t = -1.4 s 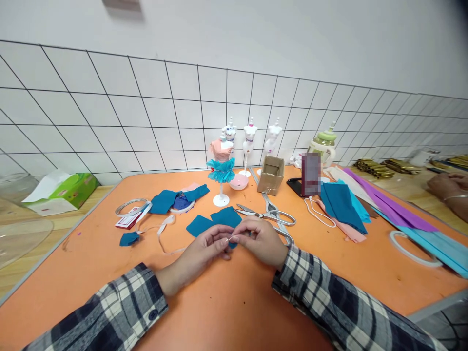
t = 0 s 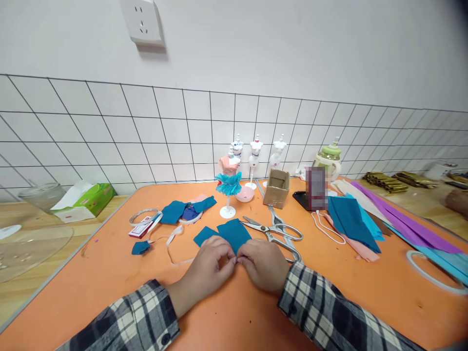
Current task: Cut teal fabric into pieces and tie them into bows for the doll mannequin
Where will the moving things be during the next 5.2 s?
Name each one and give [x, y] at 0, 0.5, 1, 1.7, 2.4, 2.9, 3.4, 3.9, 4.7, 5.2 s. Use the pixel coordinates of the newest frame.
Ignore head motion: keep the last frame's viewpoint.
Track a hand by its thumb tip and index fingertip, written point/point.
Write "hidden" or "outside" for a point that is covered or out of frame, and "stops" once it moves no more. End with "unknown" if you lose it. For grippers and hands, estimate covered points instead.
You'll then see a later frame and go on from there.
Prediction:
small thin white tie strip: hidden hidden [236, 257] [242, 231] [249, 235] hidden hidden hidden hidden [274, 216]
left hand: [233, 258]/[234, 263] [229, 256]/[231, 261] [232, 257]/[231, 263] [231, 244]/[233, 252] [227, 240]/[231, 247] [235, 256]/[241, 262] [236, 260]/[240, 267] [237, 261]/[241, 268] [238, 262]/[240, 268] [235, 260]/[233, 272]
right hand: [241, 258]/[240, 261] [241, 256]/[239, 260] [239, 261]/[236, 265] [251, 238]/[241, 231] [248, 236]/[248, 239] [288, 221]/[285, 224] [280, 224]/[280, 229] [279, 225]/[280, 231] [284, 222]/[287, 227] [275, 220]/[273, 218]

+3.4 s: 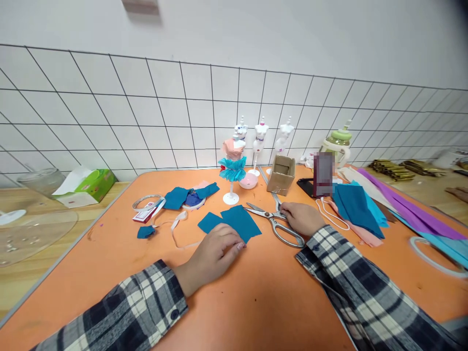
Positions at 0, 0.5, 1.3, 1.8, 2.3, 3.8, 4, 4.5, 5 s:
small thin white tie strip: hidden hidden hidden [278, 202] [242, 249] [279, 209] hidden hidden hidden
left hand: [241, 244]/[245, 250] [242, 245]/[245, 251] [243, 246]/[244, 252] [240, 244]/[237, 255] [239, 247]/[239, 224] [238, 241]/[239, 218] stops
right hand: [283, 210]/[284, 215] [283, 211]/[283, 217] [288, 209]/[291, 213] [280, 206]/[278, 204] [243, 256]/[234, 242] [282, 208]/[279, 210] [280, 216]/[276, 218] [279, 217]/[278, 220] [278, 216]/[282, 218]

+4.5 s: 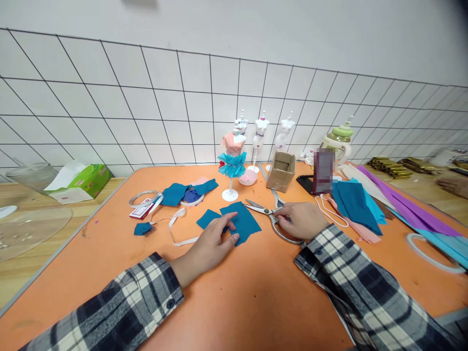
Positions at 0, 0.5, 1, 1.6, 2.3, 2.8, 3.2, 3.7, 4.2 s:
smaller teal fabric rectangle: [208, 219] [208, 219] [208, 219] [208, 219] [208, 219] [213, 210] [207, 212] stops
left hand: [237, 235]/[238, 215] [237, 235]/[238, 215] [236, 234]/[238, 215] [236, 235]/[239, 216] [234, 237]/[240, 224] [216, 218]/[213, 217] [235, 239]/[235, 235] [238, 246]/[235, 250] [238, 245]/[236, 249]
right hand: [279, 214]/[277, 217] [278, 213]/[281, 215] [275, 210]/[279, 216] [274, 216]/[281, 218] [279, 205]/[279, 208] [249, 248]/[241, 245] [243, 231]/[244, 233] [247, 240]/[245, 242] [244, 242]/[243, 242]

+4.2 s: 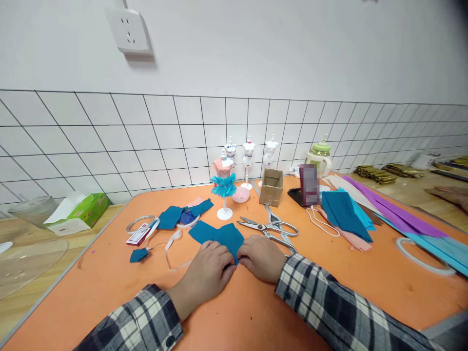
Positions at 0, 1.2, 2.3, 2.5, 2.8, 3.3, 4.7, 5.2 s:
larger teal fabric piece: [230, 240] [236, 239] [233, 242] [233, 243] [233, 243] [234, 246] [236, 253] [236, 256]
left hand: [234, 265]/[232, 269] [233, 261]/[234, 263] [233, 259]/[231, 265] [232, 260]/[234, 259] [233, 259]/[231, 263] [230, 258]/[232, 263] [232, 258]/[232, 262] [231, 259]/[233, 258]

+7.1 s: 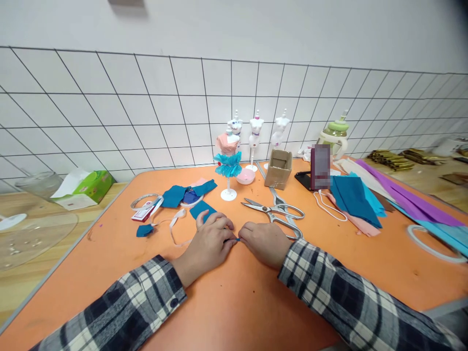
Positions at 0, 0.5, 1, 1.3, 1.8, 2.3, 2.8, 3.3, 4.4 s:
larger teal fabric piece: [238, 239] [226, 222] [227, 222] [226, 219] [235, 219] [237, 220] [236, 226] [231, 219] [245, 272]
left hand: [235, 238]/[235, 244] [225, 223]/[226, 226] [226, 224]/[228, 227] [224, 221]/[227, 224] [234, 223]/[237, 226] [234, 225]/[238, 229] [234, 227]/[237, 232] [230, 221]/[232, 227] [234, 263]/[237, 269]
right hand: [243, 238]/[243, 240] [272, 212]/[269, 215] [273, 212]/[275, 218] [272, 210]/[274, 215] [235, 224]/[236, 229] [234, 225]/[237, 230] [233, 228]/[238, 234] [239, 222]/[239, 232] [241, 263]/[240, 264]

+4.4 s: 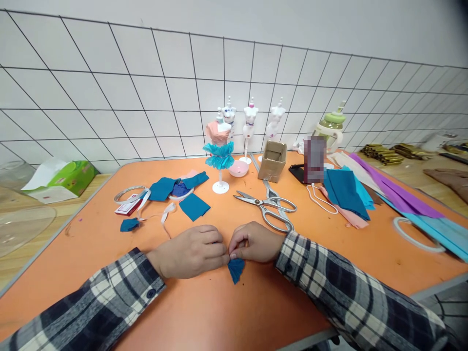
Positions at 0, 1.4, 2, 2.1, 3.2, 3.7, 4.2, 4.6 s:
larger teal fabric piece: [235, 267] [233, 245] [234, 237] [232, 237] [216, 235] [221, 233] [229, 245] [221, 233]
left hand: [223, 259]/[226, 264] [226, 241]/[225, 243] [224, 241]/[223, 243] [223, 238]/[223, 241] [221, 233]/[225, 237] [223, 231]/[224, 237] [227, 245]/[230, 249] [224, 236]/[225, 243]
right hand: [231, 258]/[230, 259] [233, 238]/[227, 237] [233, 223]/[229, 226] [231, 228]/[230, 228] [226, 233]/[228, 230] [231, 228]/[227, 221] [232, 237]/[232, 239] [230, 235]/[230, 238]

